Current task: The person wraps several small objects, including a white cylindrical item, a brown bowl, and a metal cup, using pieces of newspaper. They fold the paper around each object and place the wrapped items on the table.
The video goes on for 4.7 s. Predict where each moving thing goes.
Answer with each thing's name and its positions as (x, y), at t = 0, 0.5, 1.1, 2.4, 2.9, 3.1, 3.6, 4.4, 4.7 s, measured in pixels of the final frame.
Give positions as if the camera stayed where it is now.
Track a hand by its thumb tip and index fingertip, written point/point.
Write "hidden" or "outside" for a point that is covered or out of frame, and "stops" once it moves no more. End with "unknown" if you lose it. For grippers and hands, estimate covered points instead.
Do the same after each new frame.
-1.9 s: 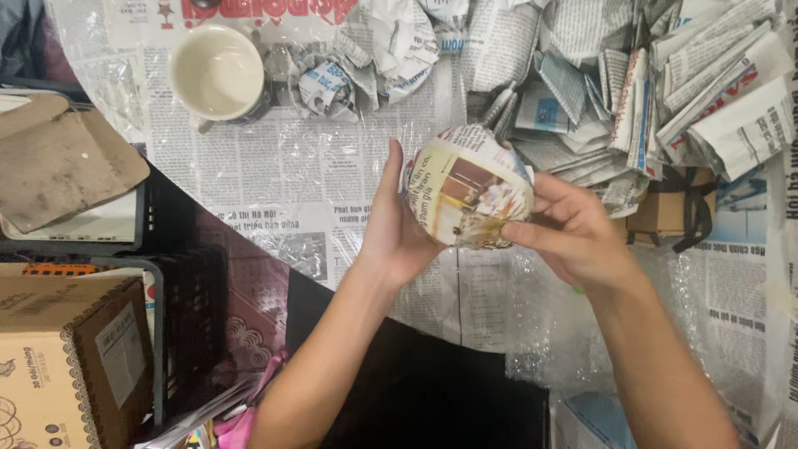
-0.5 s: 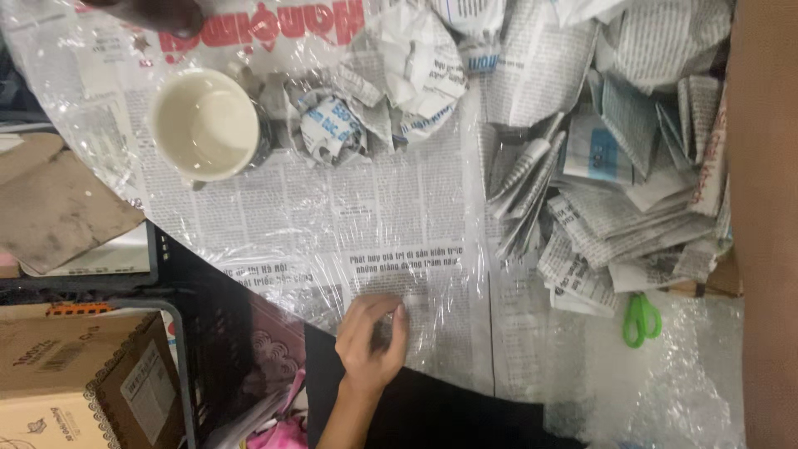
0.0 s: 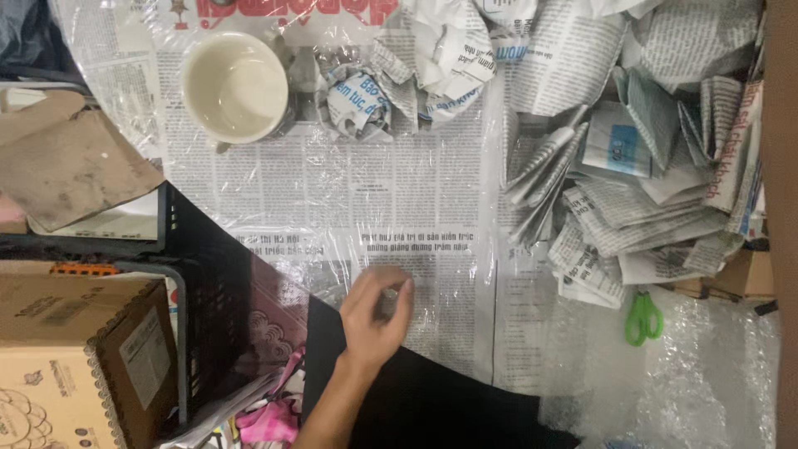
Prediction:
small brown cup with white interior: (218, 3) (218, 3) hidden (483, 342) stops
narrow newspaper piece with blue banner: hidden hidden hidden (572, 219) (588, 429) (526, 437) (508, 418) (479, 415) (474, 405)
left hand: (408, 280)/(406, 276) (279, 102)/(209, 67) outside (493, 407)/(461, 337) outside/(472, 435) outside/(498, 423) (462, 434)/(469, 420) (420, 408)/(425, 394) (419, 401)/(417, 383)

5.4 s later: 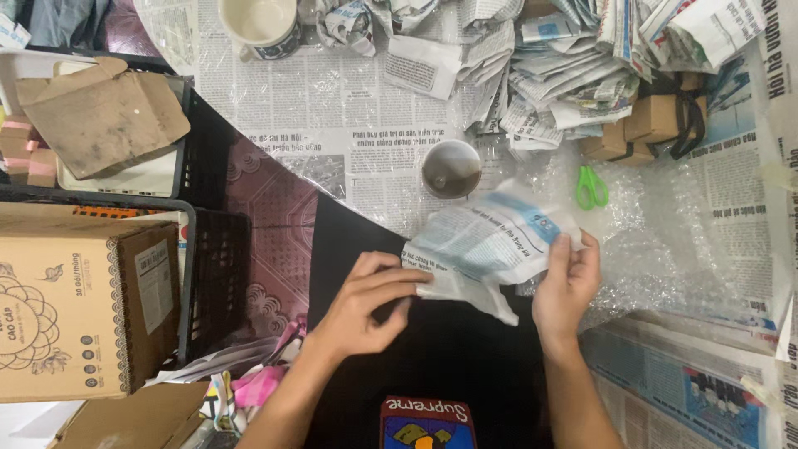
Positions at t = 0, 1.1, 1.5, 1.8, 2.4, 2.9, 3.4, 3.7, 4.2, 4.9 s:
small brown cup with white interior: (450, 170) (450, 170) (484, 151) (442, 183) (427, 214) stops
narrow newspaper piece with blue banner: (489, 247) (370, 198) (404, 138) (421, 125) (407, 132) (400, 140) (406, 131) (402, 140) (398, 141) (405, 138)
left hand: (407, 305)/(418, 292) (338, 236)/(347, 219) (375, 193)/(383, 166) (403, 184)/(403, 159) (387, 215)/(359, 163) (387, 238)/(379, 187) (384, 229)/(354, 196) (398, 204)/(361, 163) (372, 198)/(321, 147) (402, 206)/(408, 177)
right hand: (564, 236)/(566, 224) (446, 199)/(464, 121) (455, 185)/(493, 133) (437, 226)/(456, 157) (428, 244)/(430, 187) (427, 249)/(426, 191) (425, 248)/(423, 187) (427, 248)/(421, 190) (428, 246)/(420, 188) (432, 239)/(435, 194)

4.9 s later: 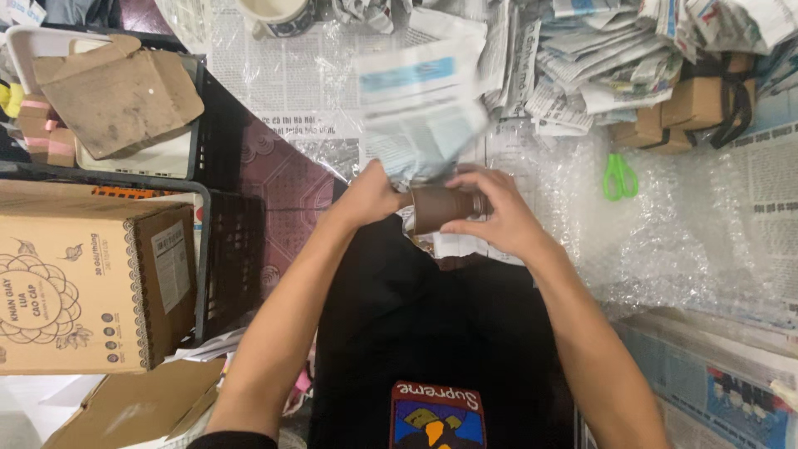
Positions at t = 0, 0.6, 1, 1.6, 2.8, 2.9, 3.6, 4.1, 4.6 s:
small brown cup with white interior: (443, 208) (439, 204) (436, 198) (428, 189) (426, 185) (427, 183) (435, 179) hidden hidden
narrow newspaper piece with blue banner: (421, 125) (437, 125) (432, 119) (407, 120) (412, 138) (413, 128) (427, 137) (422, 164) (428, 161)
left hand: (416, 196)/(422, 166) (411, 188)/(424, 161) (414, 190)/(426, 157) (399, 203)/(397, 186) (403, 187)/(402, 153) (407, 192)/(408, 167) (408, 202)/(406, 187) (420, 222)/(409, 225) (434, 192)/(406, 149)
right hand: (446, 232)/(450, 186) (462, 242)/(472, 236) (461, 193)/(472, 189) (461, 168)/(452, 167) (456, 159)/(457, 151) (461, 160)/(460, 144) (463, 163)/(465, 144) (464, 162)/(463, 135) (469, 162)/(469, 152)

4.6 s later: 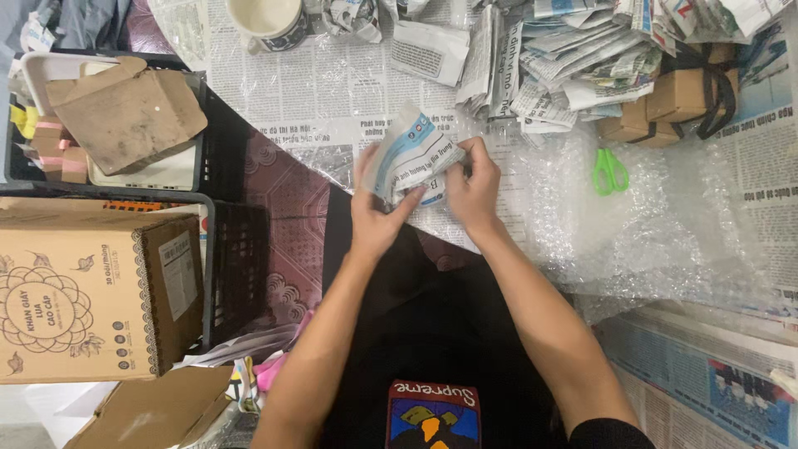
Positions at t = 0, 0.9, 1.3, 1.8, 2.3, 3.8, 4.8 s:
narrow newspaper piece with blue banner: (415, 162) (421, 150) (439, 138) (440, 153) (431, 178) stops
left hand: (422, 192)/(391, 152) (433, 174)/(428, 148) (427, 165)/(427, 144) (444, 207)/(420, 132) (429, 181)/(422, 161) (395, 183)/(400, 184) (409, 150)/(416, 153)
right hand: (457, 162)/(455, 151) (475, 161)/(473, 131) (441, 184)/(453, 141) (446, 169)/(451, 151) (455, 178)/(457, 180) (453, 188)/(460, 184) (459, 189)/(457, 187)

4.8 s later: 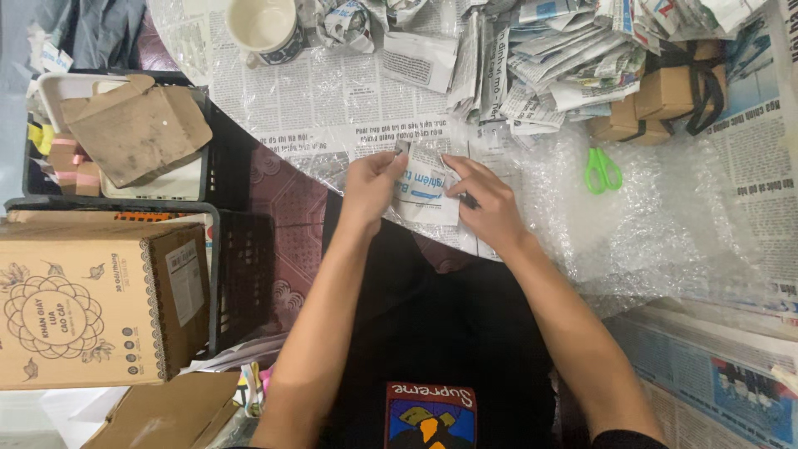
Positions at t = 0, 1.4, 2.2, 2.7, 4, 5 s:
narrow newspaper piece with blue banner: (425, 185) (434, 167) (438, 202) (441, 235) (432, 218) (383, 211)
left hand: (405, 156)/(412, 159) (395, 171)/(407, 158) (434, 205)/(420, 188) (469, 257)/(454, 207) (405, 174)/(419, 177) (352, 181)/(373, 170)
right hand: (455, 193)/(452, 191) (470, 143)/(462, 152) (465, 154)/(456, 160) (433, 181)/(437, 200) (428, 292)/(436, 271) (457, 130)/(463, 117)

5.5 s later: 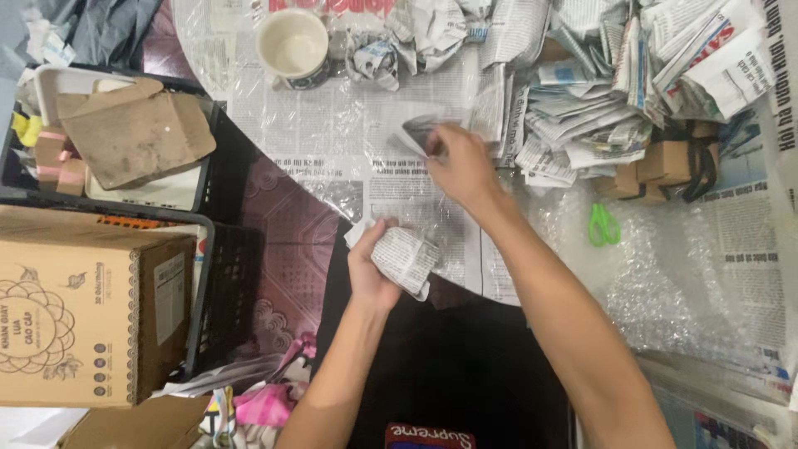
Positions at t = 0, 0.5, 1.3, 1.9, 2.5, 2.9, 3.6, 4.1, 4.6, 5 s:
narrow newspaper piece with blue banner: (399, 258) (416, 272) (411, 267) (407, 248) (403, 226) (429, 238) (451, 239) (453, 243) (453, 240) (450, 247)
newspaper sheet with blue headline and photo: (424, 133) (482, 184) (511, 277) (450, 211) (476, 173) (469, 181) (460, 181) stops
left hand: (379, 220)/(395, 218) (413, 244)/(419, 223) (437, 261)/(442, 238) (394, 221)/(423, 211) (379, 198)/(391, 191) (407, 218)/(412, 204) (426, 216)/(433, 205) (433, 220)/(427, 210) (421, 225)/(431, 217) (415, 223)/(425, 223)
right hand: (428, 160)/(429, 140) (496, 223)/(491, 190) (579, 240)/(558, 204) (533, 230)/(538, 213) (487, 239)/(490, 227) (483, 261)/(478, 250) (479, 279)/(524, 258) (480, 224)/(474, 219) (482, 222)/(472, 220) (472, 224)/(465, 222)

